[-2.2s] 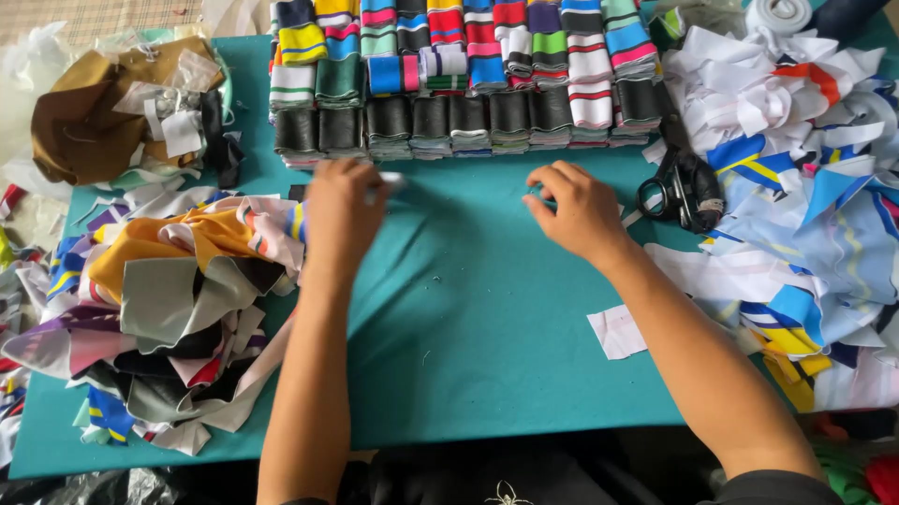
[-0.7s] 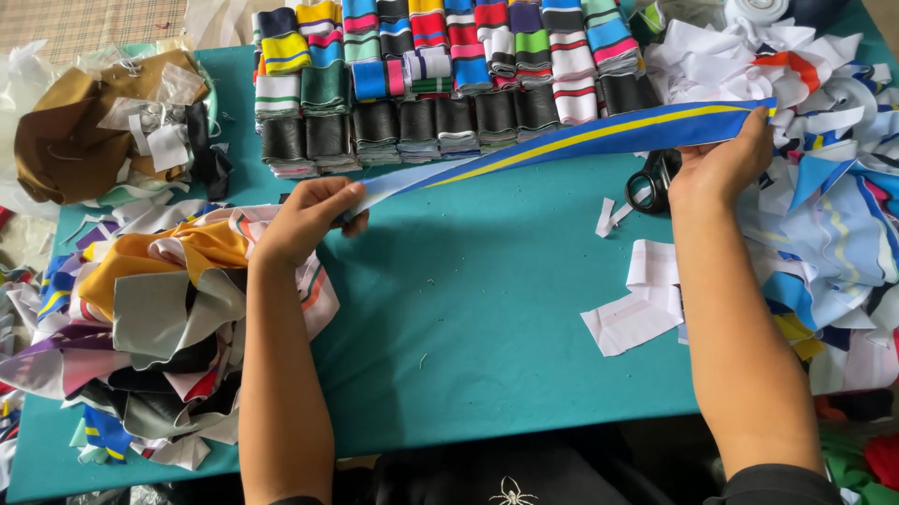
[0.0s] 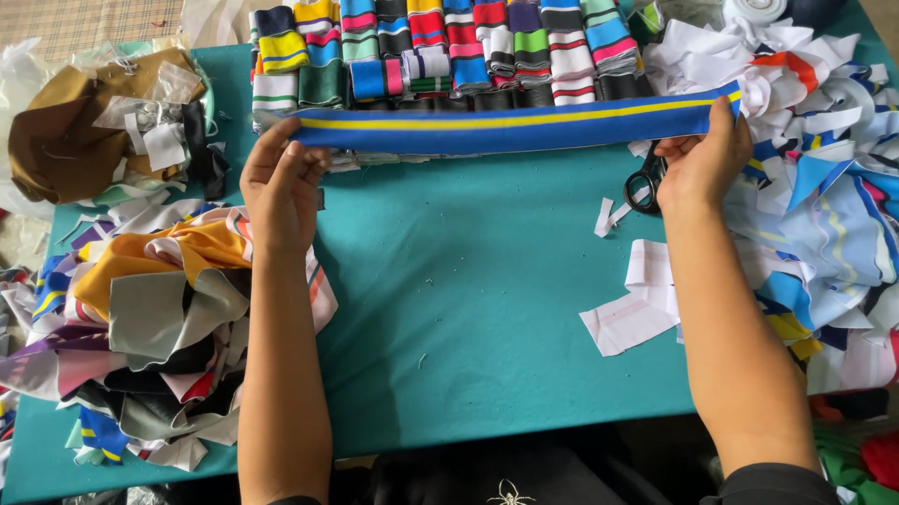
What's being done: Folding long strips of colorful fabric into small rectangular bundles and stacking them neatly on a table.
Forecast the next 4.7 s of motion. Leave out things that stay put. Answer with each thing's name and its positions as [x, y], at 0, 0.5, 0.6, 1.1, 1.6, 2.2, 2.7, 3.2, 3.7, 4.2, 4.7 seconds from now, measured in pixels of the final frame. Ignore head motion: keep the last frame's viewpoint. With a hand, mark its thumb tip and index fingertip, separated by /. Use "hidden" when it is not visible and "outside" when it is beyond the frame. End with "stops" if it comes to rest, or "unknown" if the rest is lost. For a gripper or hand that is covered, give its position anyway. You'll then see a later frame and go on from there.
blue fabric strip with yellow stripe: [517, 129] [526, 169] [526, 169] [530, 216] [507, 223] [492, 251] stops
left hand: [297, 146]/[296, 122] [390, 177]/[393, 159] [410, 198]/[411, 169] [433, 258]/[440, 254] [508, 253]/[527, 217] [455, 191]/[459, 194] [484, 201]/[488, 198] [477, 199]/[480, 201] [484, 194]/[485, 200] [477, 189]/[478, 193] [476, 185]/[476, 199]
right hand: [726, 101]/[709, 94] [658, 99]/[647, 113] [652, 102]/[640, 117] [656, 106]/[623, 124] [560, 168]/[510, 231] [514, 198]/[489, 200] [499, 210]/[496, 204] [501, 203]/[493, 219] [496, 198]/[486, 206] [491, 199]/[486, 199] [489, 196]/[483, 206]

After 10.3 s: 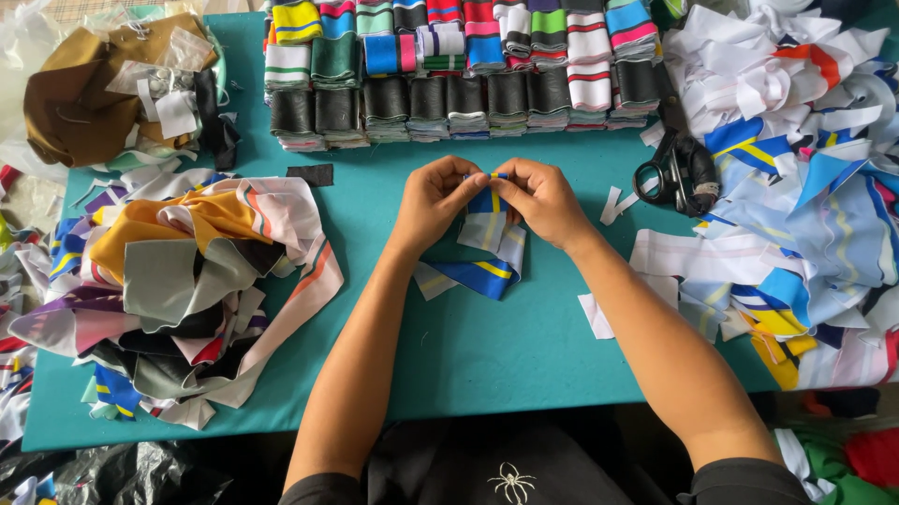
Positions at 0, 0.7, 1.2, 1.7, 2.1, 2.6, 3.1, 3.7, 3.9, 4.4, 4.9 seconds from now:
blue fabric strip with yellow stripe: [500, 238] [497, 230] [498, 237] [498, 231] [499, 232] [499, 227] [496, 220] [496, 229] [494, 226] [493, 228] [490, 217]
right hand: [491, 179]/[487, 186] [493, 184]/[493, 181] [513, 179]/[497, 180] [498, 178]/[493, 177] [490, 187]/[486, 182] [497, 179]/[493, 180] [497, 177]/[497, 174] [513, 182]/[494, 181] [510, 170]/[495, 154] [491, 183]/[487, 182] [490, 185]/[491, 186]

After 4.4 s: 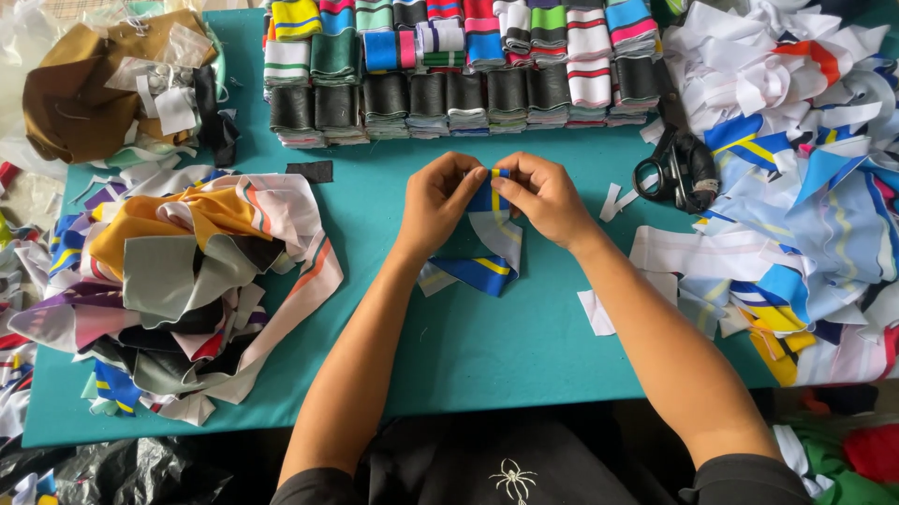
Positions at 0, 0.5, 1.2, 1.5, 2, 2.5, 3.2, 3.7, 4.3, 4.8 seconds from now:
blue fabric strip with yellow stripe: [494, 226] [491, 215] [491, 220] [491, 220] [494, 214] [486, 214] [490, 200] [484, 212] [492, 198] [495, 186]
left hand: [483, 169]/[484, 174] [487, 173]/[483, 182] [469, 174]/[484, 178] [494, 184]/[492, 174] [480, 167]/[487, 157] [474, 167]/[473, 168] [498, 181]/[493, 173] [477, 165]/[490, 169] [491, 175]/[486, 140] [492, 170]/[497, 166]
right hand: [493, 180]/[489, 179] [492, 182]/[493, 183] [507, 181]/[497, 174] [516, 168]/[499, 161] [499, 171]/[495, 169] [490, 188]/[487, 188] [500, 173]/[498, 170] [517, 173]/[497, 169] [503, 171]/[498, 169] [501, 168]/[501, 166]

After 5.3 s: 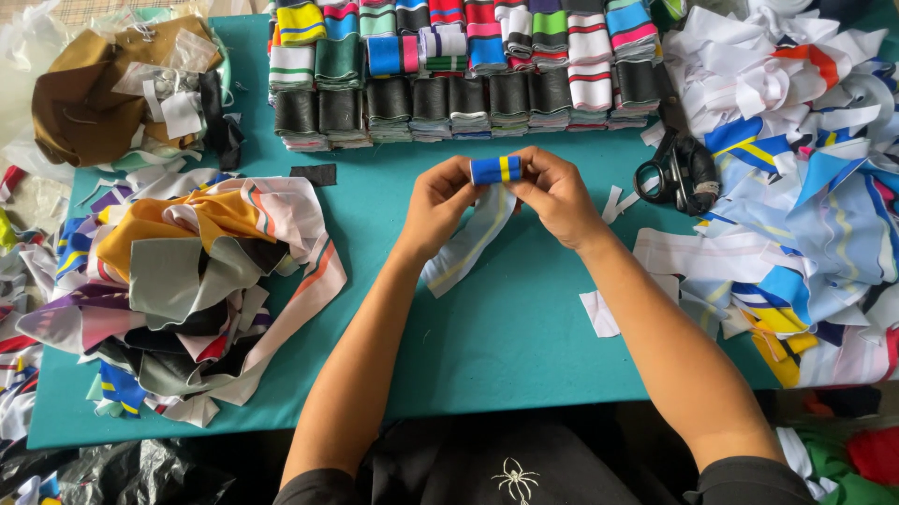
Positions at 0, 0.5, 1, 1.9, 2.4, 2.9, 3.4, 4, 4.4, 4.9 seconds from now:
blue fabric strip with yellow stripe: [493, 189] [484, 193] [494, 192] [492, 184] [489, 182] [487, 177] [483, 178] [489, 175] [494, 169] [496, 168]
left hand: [486, 183]/[488, 180] [487, 176]/[484, 161] [492, 183]/[490, 168] [478, 174]/[487, 182] [493, 180]/[489, 159] [487, 175]/[487, 145] [481, 173]/[475, 157] [483, 174]/[485, 168] [493, 180]/[495, 169] [503, 184]/[499, 174]
right hand: [507, 178]/[503, 172] [499, 185]/[499, 132] [511, 166]/[509, 165] [511, 177]/[504, 173] [496, 178]/[502, 121] [496, 172]/[490, 172] [486, 182]/[482, 181] [494, 177]/[492, 178] [498, 173]/[494, 170] [498, 179]/[494, 169]

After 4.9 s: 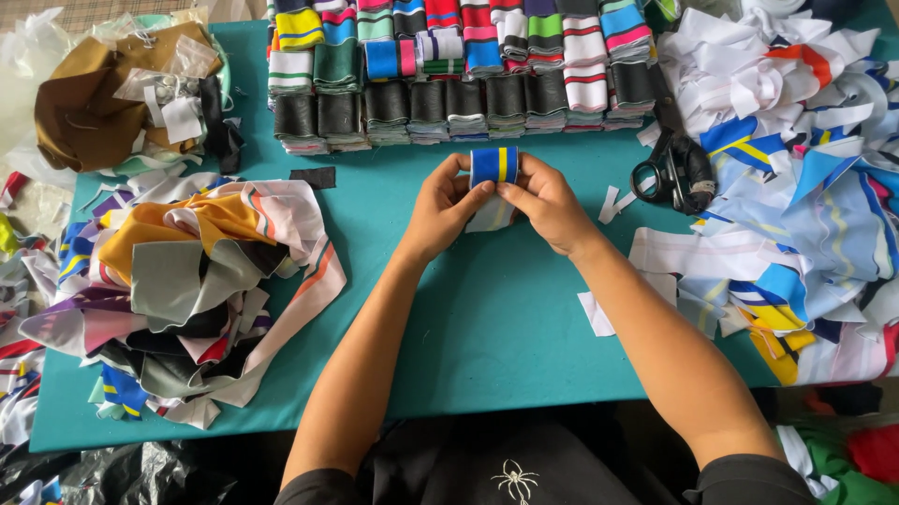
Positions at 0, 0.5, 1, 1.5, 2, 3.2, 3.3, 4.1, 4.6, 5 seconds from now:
blue fabric strip with yellow stripe: [493, 170] [497, 180] [496, 195] [493, 186] [495, 196] [484, 177] [487, 178] [498, 184] stops
left hand: [500, 185]/[496, 175] [475, 185]/[489, 181] [490, 184]/[485, 181] [483, 172]/[483, 159] [486, 174]/[491, 171] [496, 187]/[485, 168] [489, 183]/[480, 172] [484, 190]/[485, 177] [486, 182]/[479, 171] [484, 177]/[486, 165]
right hand: [495, 180]/[491, 170] [509, 184]/[496, 175] [518, 167]/[499, 169] [499, 176]/[496, 176] [500, 171]/[492, 177] [502, 178]/[500, 167] [505, 180]/[501, 169] [512, 187]/[508, 180] [516, 183]/[510, 175] [515, 177]/[511, 171]

